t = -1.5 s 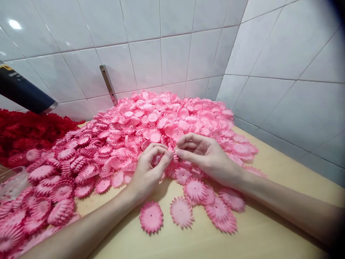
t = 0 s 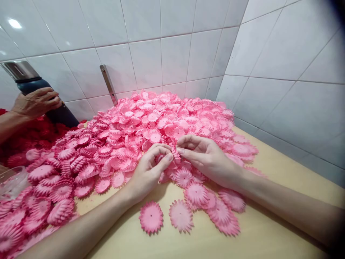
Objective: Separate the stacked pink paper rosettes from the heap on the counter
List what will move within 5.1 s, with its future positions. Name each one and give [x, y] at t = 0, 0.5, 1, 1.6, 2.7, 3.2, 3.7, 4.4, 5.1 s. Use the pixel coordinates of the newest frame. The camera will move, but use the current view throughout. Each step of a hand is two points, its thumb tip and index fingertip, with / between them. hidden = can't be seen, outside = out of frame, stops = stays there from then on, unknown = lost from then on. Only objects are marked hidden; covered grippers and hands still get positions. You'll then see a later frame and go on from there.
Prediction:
pink paper rosette stack: [174, 153] [174, 153] [174, 153] [174, 152] [150, 138] [171, 149] [172, 148] [150, 140] [171, 148]
left hand: [174, 156]/[175, 162] [177, 157]/[175, 162] [176, 157]/[176, 162] [174, 155]/[176, 160] [144, 144]/[149, 146] [173, 155]/[170, 157] [172, 153]/[174, 159] [143, 140]/[147, 147] [174, 155]/[172, 157]
right hand: [178, 151]/[178, 146] [178, 152]/[177, 147] [177, 152]/[177, 147] [178, 154]/[178, 145] [185, 139]/[186, 136] [178, 151]/[181, 145] [176, 154]/[179, 146] [183, 143]/[186, 140] [176, 156]/[178, 147]

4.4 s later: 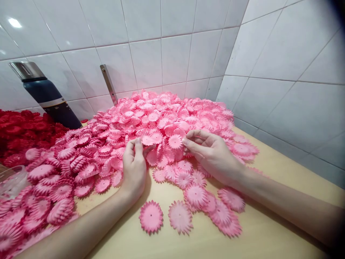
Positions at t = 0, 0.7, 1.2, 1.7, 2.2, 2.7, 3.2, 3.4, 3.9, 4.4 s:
pink paper rosette stack: [150, 140] [171, 148] [171, 148] [170, 149] [171, 148] [152, 141] [171, 149] stops
left hand: [143, 140]/[147, 147] [173, 155]/[172, 157] [171, 154]/[173, 159] [166, 150]/[168, 157] [170, 151]/[171, 156] [147, 141]/[149, 147] [174, 153]/[170, 157] [173, 153]/[171, 157] [171, 152]/[171, 159] [170, 151]/[171, 159]
right hand: [182, 143]/[185, 140] [176, 156]/[178, 147] [176, 153]/[177, 147] [174, 158]/[176, 150] [174, 160]/[177, 149] [184, 149]/[184, 141] [176, 156]/[177, 147] stops

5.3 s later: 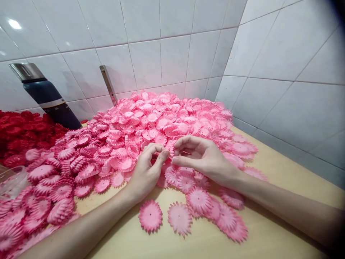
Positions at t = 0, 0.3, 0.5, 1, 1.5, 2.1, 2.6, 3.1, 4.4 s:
pink paper rosette stack: [170, 149] [170, 149] [162, 150] [172, 151] [162, 150] [170, 150] [167, 151] [154, 149] [168, 151]
left hand: [169, 150]/[169, 159] [164, 148]/[165, 156] [157, 144]/[159, 153] [171, 151]/[169, 158] [157, 146]/[158, 154] [169, 152]/[163, 145] [162, 148]/[155, 143] [152, 144]/[151, 140] [171, 153]/[171, 163]
right hand: [173, 162]/[174, 150] [173, 160]/[176, 149] [177, 154]/[181, 147] [176, 156]/[177, 147] [176, 155]/[178, 148] [176, 158]/[175, 151] [177, 158]/[176, 155] [189, 144]/[190, 145] [174, 162]/[175, 153]

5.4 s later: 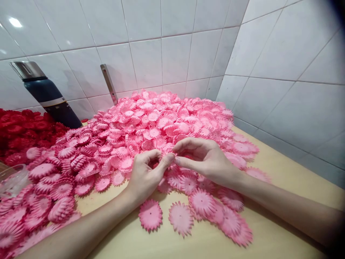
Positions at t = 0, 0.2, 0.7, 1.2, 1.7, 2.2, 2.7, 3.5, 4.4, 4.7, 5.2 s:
pink paper rosette stack: [169, 154] [169, 154] [167, 158] [159, 157] hidden hidden hidden hidden hidden hidden hidden
deep pink paper rosette stack: [150, 214] [150, 214] [150, 214] [150, 214] [150, 214] [164, 183] [149, 139] [154, 140] [154, 138] [154, 138] [156, 140]
left hand: [173, 154]/[160, 172] [175, 155]/[163, 173] [177, 159]/[160, 175] [163, 147]/[152, 169] [151, 144]/[146, 130] [140, 140]/[146, 135] [151, 140]/[147, 135] [160, 145]/[156, 143] [159, 143]/[154, 140] [159, 144]/[154, 132] [163, 146]/[165, 140]
right hand: [174, 163]/[173, 152] [173, 162]/[172, 151] [173, 168]/[166, 165] [182, 146]/[183, 151] [170, 196]/[166, 196] [153, 187]/[151, 200] [151, 138]/[146, 137] [156, 141]/[153, 135] [157, 141]/[154, 134] [155, 141]/[153, 136] [153, 137]/[154, 138]

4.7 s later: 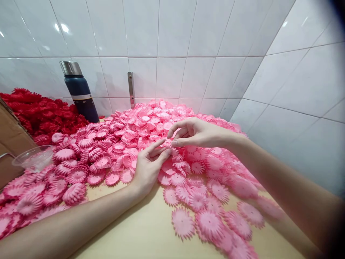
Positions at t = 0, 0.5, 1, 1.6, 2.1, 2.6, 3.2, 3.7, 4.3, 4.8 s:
deep pink paper rosette stack: [168, 145] [169, 148] [169, 149] [172, 151] [173, 152] [167, 151] [172, 152] stops
left hand: [174, 151]/[169, 140] [178, 154]/[179, 149] [178, 153]/[180, 146] [180, 157]/[177, 143] [181, 157]/[181, 151] [174, 150]/[173, 147] [180, 156]/[173, 144] [181, 160]/[177, 152] [181, 158]/[175, 153] [180, 157]/[174, 154]
right hand: [172, 148]/[169, 143] [171, 144]/[170, 145] [175, 145]/[172, 144] [179, 153]/[172, 148] [181, 149]/[182, 147] [191, 132]/[189, 134] [180, 142]/[176, 128] [179, 153]/[175, 146] [183, 150]/[181, 147] [180, 151]/[177, 146]

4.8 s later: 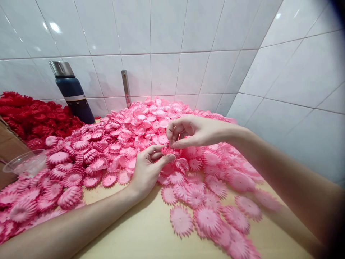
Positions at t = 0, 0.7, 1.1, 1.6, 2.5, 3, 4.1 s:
deep pink paper rosette stack: [168, 151] [168, 150] [168, 150] [169, 149] [167, 148] [162, 151] [159, 149]
left hand: [175, 155]/[170, 152] [175, 155]/[171, 153] [176, 155]/[171, 154] [173, 152]/[168, 149] [170, 150]/[167, 148] stops
right hand: [175, 148]/[173, 144] [175, 152]/[174, 146] [176, 151]/[174, 145] [181, 147]/[182, 140] [176, 151]/[175, 147] [187, 123]/[184, 114] [162, 147]/[165, 143]

